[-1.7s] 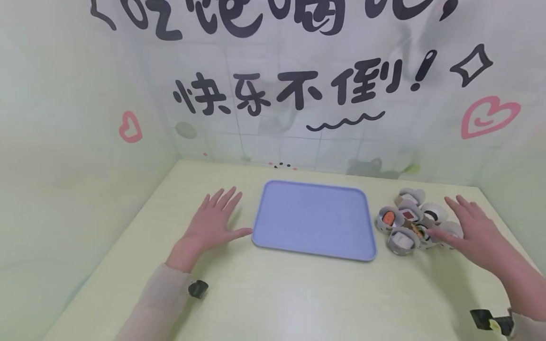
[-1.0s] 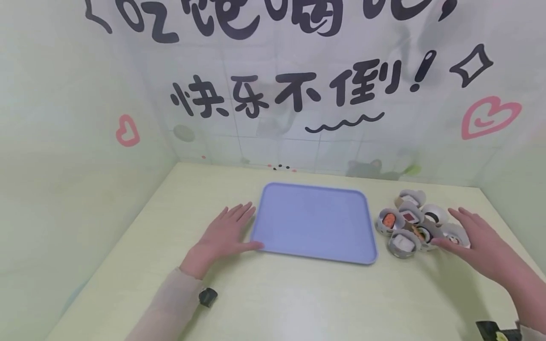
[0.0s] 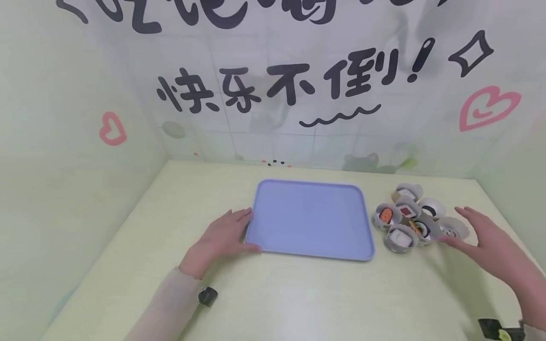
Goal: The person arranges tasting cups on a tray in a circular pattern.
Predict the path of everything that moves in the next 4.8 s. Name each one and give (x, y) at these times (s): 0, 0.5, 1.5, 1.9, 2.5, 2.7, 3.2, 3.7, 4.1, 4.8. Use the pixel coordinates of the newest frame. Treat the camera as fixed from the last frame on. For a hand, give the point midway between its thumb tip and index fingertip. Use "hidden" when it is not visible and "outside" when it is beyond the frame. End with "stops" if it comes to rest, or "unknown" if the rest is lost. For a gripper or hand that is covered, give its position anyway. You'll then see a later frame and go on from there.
right hand: (440, 221) (455, 218) (455, 221) (454, 221) (451, 222) (449, 222) (447, 225) (446, 227) (446, 227) (451, 226)

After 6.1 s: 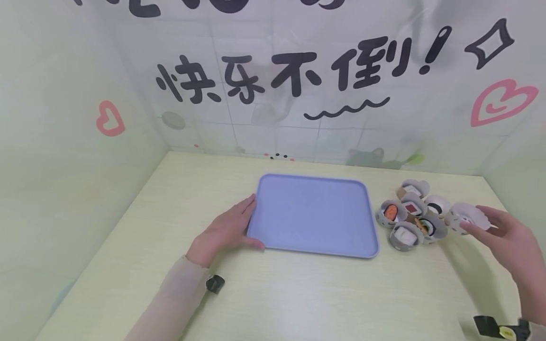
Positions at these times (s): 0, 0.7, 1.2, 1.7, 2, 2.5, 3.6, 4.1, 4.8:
white patterned tasting cup: (467, 219) (458, 217) (454, 215) (447, 215) (443, 214) (433, 213) (376, 209) (344, 206) (330, 193)
right hand: (462, 216) (452, 212) (448, 212) (441, 212) (436, 211) (426, 209) (368, 202) (337, 197) (321, 186)

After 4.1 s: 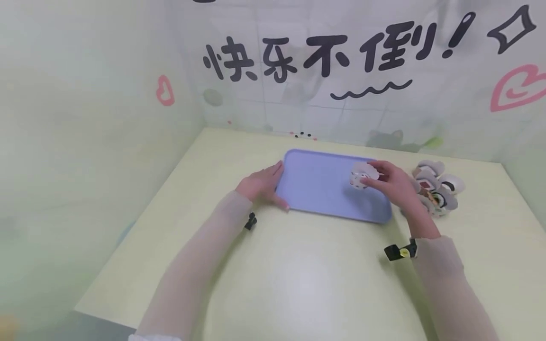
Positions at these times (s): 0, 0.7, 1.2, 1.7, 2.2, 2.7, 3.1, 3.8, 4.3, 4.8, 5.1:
white patterned tasting cup: (363, 176) (350, 167) (340, 158) stops
right hand: (357, 170) (343, 162) (333, 154) (332, 156) (334, 155) (341, 158) (347, 163) (356, 173) (363, 178) (370, 179) (374, 180)

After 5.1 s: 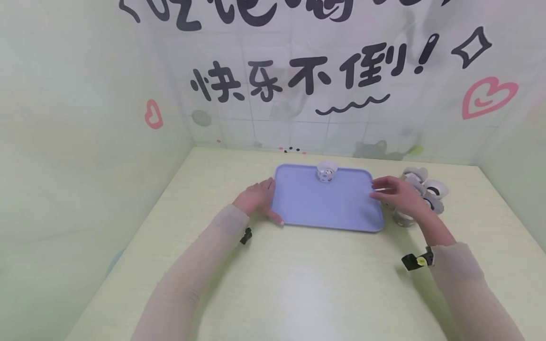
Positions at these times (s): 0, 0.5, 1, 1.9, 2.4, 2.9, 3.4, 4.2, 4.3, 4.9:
right hand: (363, 188) (371, 189) (384, 190) (410, 198) (416, 206) (421, 213) (416, 215) (412, 212) (411, 211) (402, 211)

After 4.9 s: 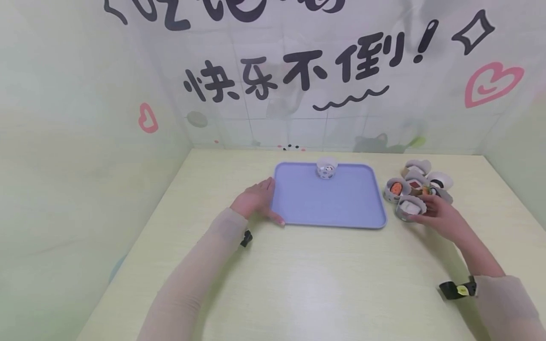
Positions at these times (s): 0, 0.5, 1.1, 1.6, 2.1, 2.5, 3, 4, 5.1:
gray tasting cup with white food: (410, 208) (409, 209) (411, 211) (415, 211) (410, 209) (405, 208) (400, 207) (388, 204) (381, 199)
right hand: (404, 207) (402, 206) (405, 209) (407, 207) (401, 205) (398, 205) (392, 205) (379, 201) (372, 197)

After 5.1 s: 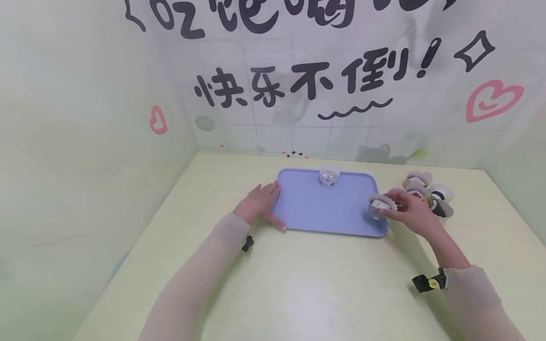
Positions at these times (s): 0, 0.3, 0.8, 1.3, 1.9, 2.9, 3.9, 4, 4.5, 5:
gray tasting cup with white food: (382, 207) (380, 205) (378, 204) (375, 202) (371, 198) (360, 188) (351, 183) stops
right hand: (374, 204) (372, 203) (370, 201) (367, 198) (363, 194) (351, 185) (345, 181) stops

